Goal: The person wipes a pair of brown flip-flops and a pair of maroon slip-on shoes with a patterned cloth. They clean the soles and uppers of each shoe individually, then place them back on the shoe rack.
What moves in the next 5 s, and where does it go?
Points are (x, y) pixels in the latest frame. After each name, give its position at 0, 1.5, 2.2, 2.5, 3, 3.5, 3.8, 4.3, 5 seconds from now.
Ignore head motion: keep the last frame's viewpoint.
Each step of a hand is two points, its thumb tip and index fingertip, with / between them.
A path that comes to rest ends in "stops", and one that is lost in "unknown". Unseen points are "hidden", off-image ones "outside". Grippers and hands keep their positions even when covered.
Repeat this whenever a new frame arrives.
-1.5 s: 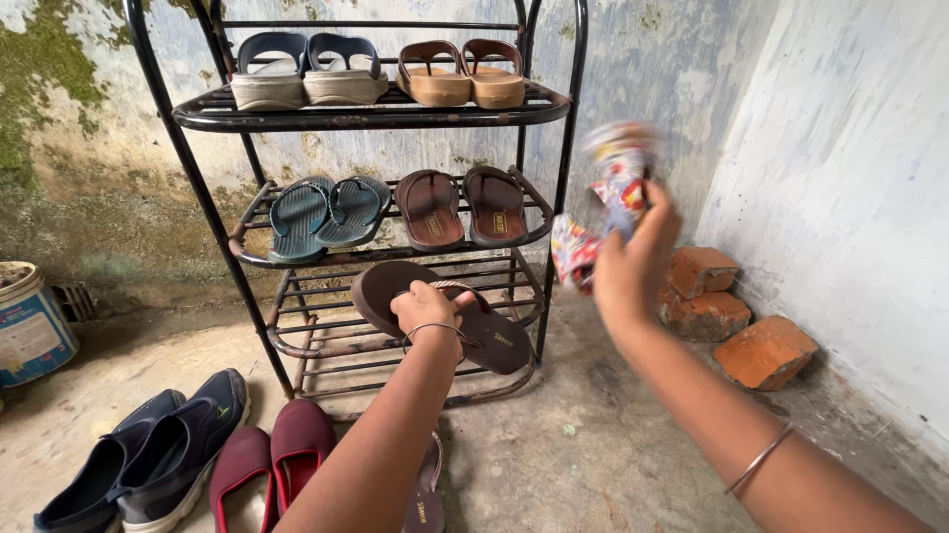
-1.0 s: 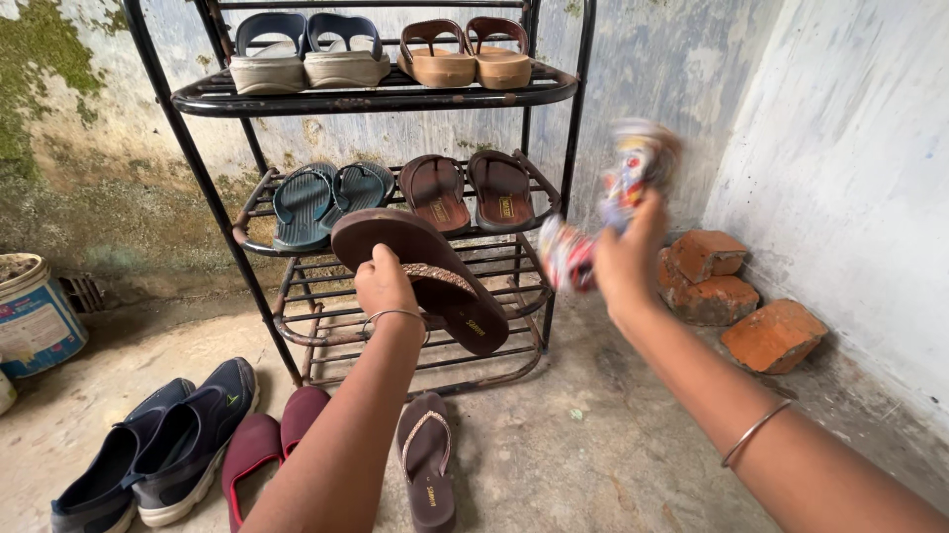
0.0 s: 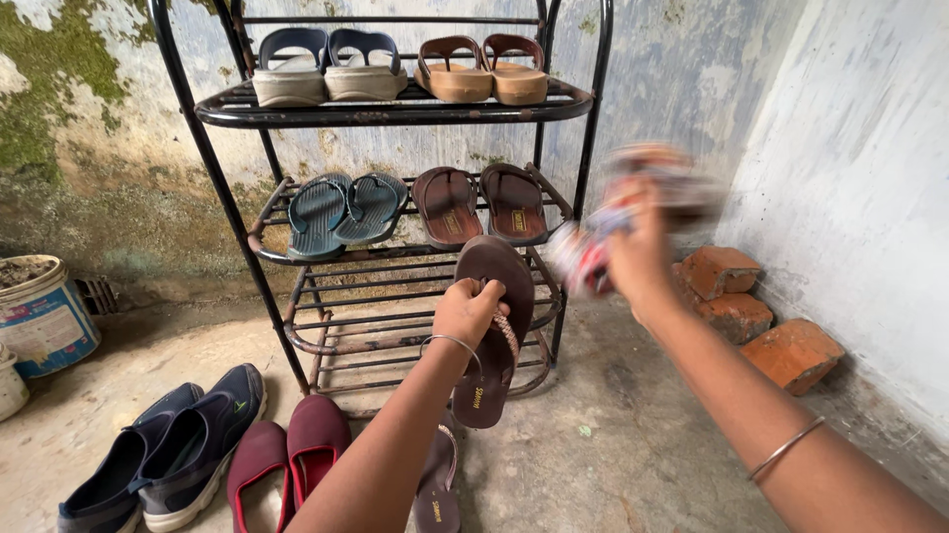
brown flip-flop with braided strap: (489, 332) (469, 340) (463, 329) (459, 326) (467, 321) (480, 336) (482, 344) (458, 325) (452, 333)
colorful patterned cloth: (626, 215) (551, 265) (585, 272) (595, 381) (579, 373) (540, 337) (612, 205) (561, 235) (553, 393)
left hand: (497, 286)/(494, 303) (451, 282)/(466, 296) (410, 273)/(429, 290) (401, 269)/(424, 287) (429, 275)/(439, 307) (456, 275)/(466, 302) (461, 273)/(484, 304) (410, 252)/(440, 290) (424, 268)/(433, 291)
right hand: (618, 235)/(628, 179) (567, 297)/(541, 268) (629, 257)/(614, 234) (570, 346)/(550, 347) (569, 339)/(542, 336) (543, 318)/(517, 316) (620, 234)/(640, 191) (584, 272)/(576, 241) (570, 364)/(544, 370)

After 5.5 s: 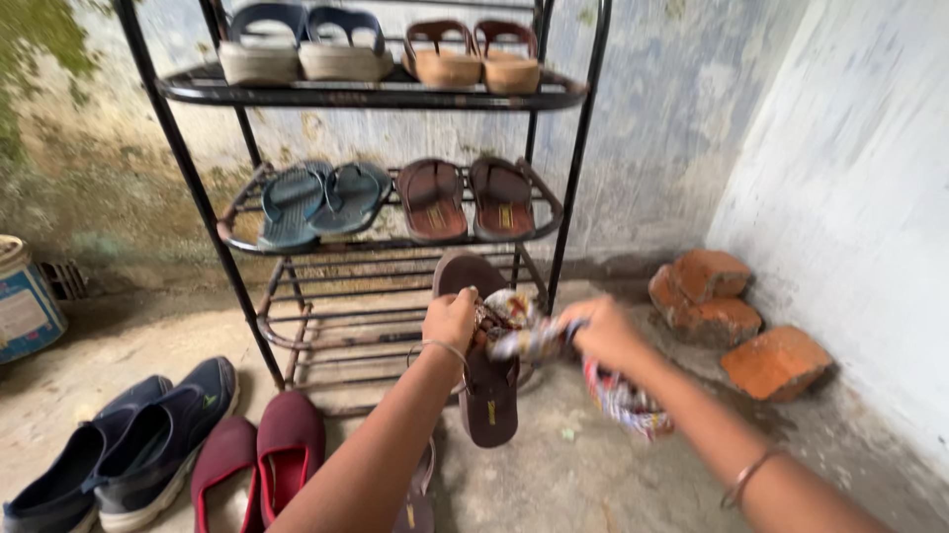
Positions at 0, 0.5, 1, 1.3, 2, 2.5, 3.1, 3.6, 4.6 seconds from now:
brown flip-flop with braided strap: (480, 349) (495, 392) (495, 441) (497, 444) (477, 479) (467, 474) (471, 472) (464, 412) (471, 373)
brown flip-flop with braided strap: (421, 489) (421, 489) (421, 489) (421, 489) (428, 444) (417, 456) (415, 463) (398, 433) (394, 411)
colorful patterned cloth: (578, 355) (597, 464) (560, 420) (552, 452) (531, 448) stops
left hand: (470, 288)/(481, 308) (480, 334)/(487, 352) (496, 384)/(498, 410) (485, 386)/(486, 406) (441, 430)/(423, 402) (403, 473)/(394, 458) (401, 476)/(392, 469) (381, 406)/(368, 402) (364, 350)/(354, 354)
right hand: (576, 328)/(553, 321) (580, 427)/(563, 429) (559, 431)/(553, 398) (527, 436)/(518, 411) (492, 458)/(500, 440) (485, 452)/(495, 447) (495, 451)/(499, 444) (496, 381)/(483, 368) (490, 320)/(476, 310)

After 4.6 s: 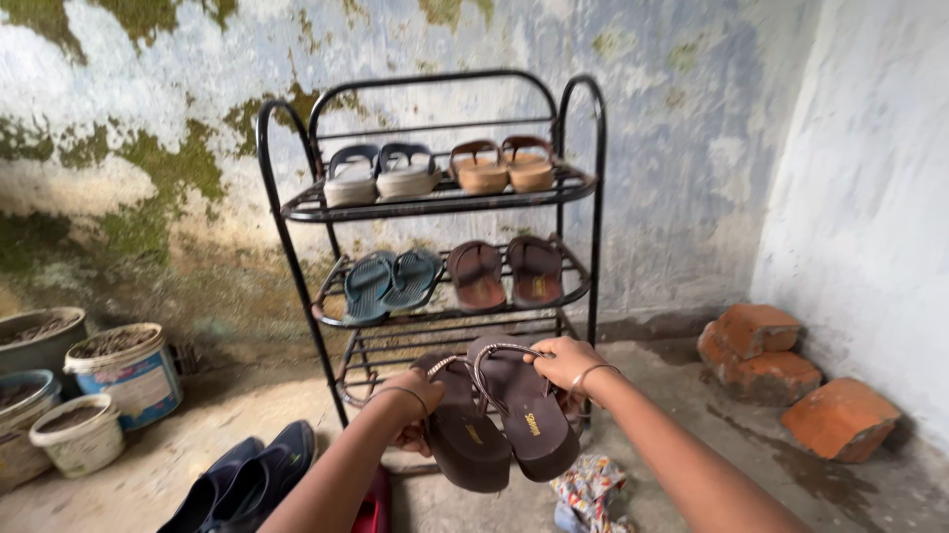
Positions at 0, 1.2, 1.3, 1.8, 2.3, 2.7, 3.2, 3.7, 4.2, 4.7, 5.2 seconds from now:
brown flip-flop with braided strap: (522, 406) (548, 367) (546, 363) (527, 355) (497, 353) (497, 349) (500, 345) (494, 341) stops
brown flip-flop with braided strap: (461, 420) (503, 366) (503, 363) (485, 353) (457, 353) stops
maroon slip-on shoe: (374, 503) (374, 503) (374, 503) (374, 503) (374, 503) (374, 503) (374, 503) (374, 503) (375, 505) (380, 506) (427, 485)
maroon slip-on shoe: (315, 518) (315, 518) (315, 518) (315, 518) (315, 518) (315, 518) (315, 518) (315, 518) (325, 531) outside (383, 511)
left hand: (435, 386)/(427, 392) (499, 369)/(474, 356) (517, 375)/(471, 361) (513, 396)/(470, 360) (478, 394)/(435, 361) (478, 394)/(466, 367) (478, 381)/(468, 361) (421, 401)/(422, 388) (346, 513)/(325, 492) outside (377, 524)/(367, 526)
right hand: (536, 360)/(524, 353) (562, 372)/(572, 348) (556, 369)/(571, 343) (526, 372)/(544, 359) (493, 384)/(518, 347) (487, 398)/(496, 356) (497, 386)/(509, 350) (445, 395)/(445, 377) outside/(401, 497) (408, 525)/(407, 504) (450, 476)/(447, 469)

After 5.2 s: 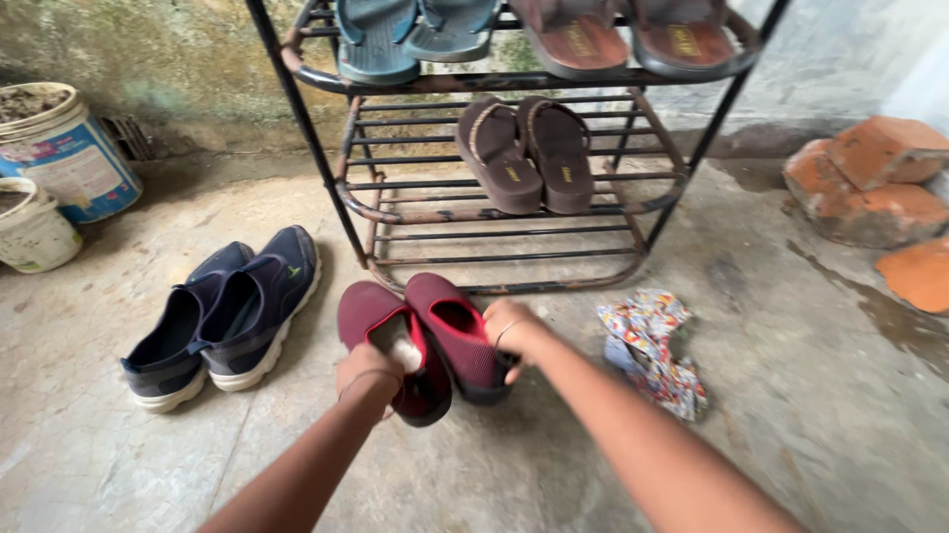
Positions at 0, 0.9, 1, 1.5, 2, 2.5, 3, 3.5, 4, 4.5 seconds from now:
colorful patterned cloth: (652, 349) (652, 349) (652, 349) (647, 341) (610, 326) (631, 271) (712, 227) (709, 171) outside outside
maroon slip-on shoe: (457, 338) (579, 364) (579, 364) (579, 364) (573, 360) (595, 317) (641, 296) (637, 277) (622, 298) (591, 176)
maroon slip-on shoe: (393, 349) (509, 369) (497, 373) stops
left hand: (391, 370)/(379, 370) (521, 367)/(512, 349) (533, 358)/(525, 343) (551, 360)/(542, 334) (546, 367)/(532, 356) (575, 316)/(526, 305) (587, 263)/(521, 256) (588, 167)/(508, 158) (600, 189)/(514, 181) (569, 185)/(495, 141)
right hand: (486, 330)/(479, 319) (598, 352)/(605, 343) (614, 343)/(623, 330) (664, 331)/(657, 320) (571, 378)/(599, 354) (609, 313)/(620, 295) (652, 275)/(672, 252) (666, 245)/(690, 215) outside outside

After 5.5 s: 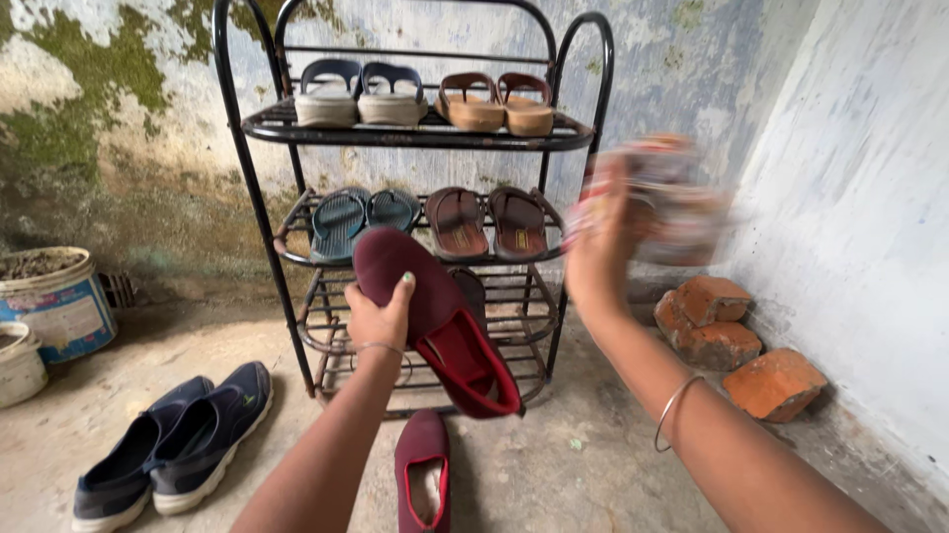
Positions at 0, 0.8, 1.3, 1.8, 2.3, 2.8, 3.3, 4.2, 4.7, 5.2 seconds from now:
colorful patterned cloth: (652, 204) (532, 280) (545, 272) (557, 243) (494, 291) (549, 316) (692, 177) (571, 227) (587, 239) (587, 209)
maroon slip-on shoe: (433, 320) (432, 320) (418, 303) (423, 313) (452, 330) (520, 340) (473, 358) (429, 336) (419, 323) (433, 330)
left hand: (411, 280)/(367, 285) (432, 282)/(385, 263) (408, 272)/(358, 260) (399, 273)/(350, 281) (427, 283)/(373, 295) (450, 267)/(431, 281) (481, 312)/(406, 288) (399, 284)/(324, 329) (382, 274)/(316, 332) (411, 279)/(327, 322)
right hand: (589, 219)/(606, 174) (581, 248)/(555, 222) (595, 255)/(573, 228) (611, 231)/(598, 200) (508, 304)/(502, 284) (525, 327)/(520, 309) (645, 204)/(667, 179) (614, 234)/(600, 214) (625, 246)/(611, 221) (612, 241)/(602, 209)

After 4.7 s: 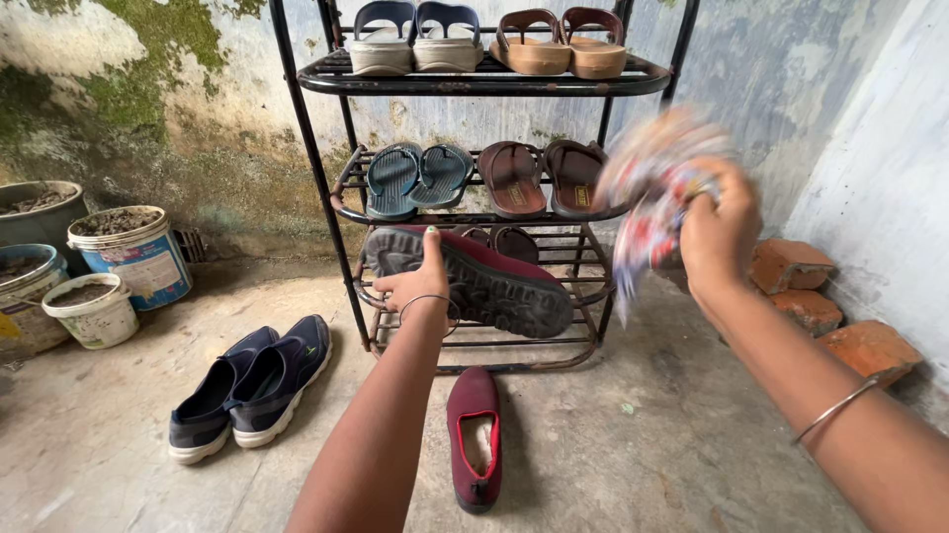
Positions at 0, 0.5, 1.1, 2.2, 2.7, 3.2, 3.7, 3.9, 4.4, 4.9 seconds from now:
colorful patterned cloth: (655, 198) (661, 164) (654, 164) (753, 137) (712, 171) (637, 250) (613, 257) (607, 275) (547, 291) (587, 307)
maroon slip-on shoe: (472, 283) (485, 291) (507, 300) (526, 321) (504, 292) (541, 287) (558, 273) (557, 298) (531, 311) (505, 291)
left hand: (434, 232)/(370, 288) (464, 238)/(381, 279) (506, 248)/(415, 262) (532, 270)/(441, 272) (486, 241)/(407, 272) (519, 241)/(454, 237) (525, 231)/(473, 249) (518, 250)/(484, 259) (495, 255)/(460, 249) (461, 245)/(430, 251)
right hand: (699, 207)/(685, 179) (687, 200)/(679, 164) (606, 216)/(625, 174) (660, 177)/(681, 126) (643, 219)/(670, 168) (587, 284)/(586, 261) (573, 310)/(585, 290) (592, 320)/(594, 304) (583, 299)/(557, 282) (631, 332)/(601, 328)

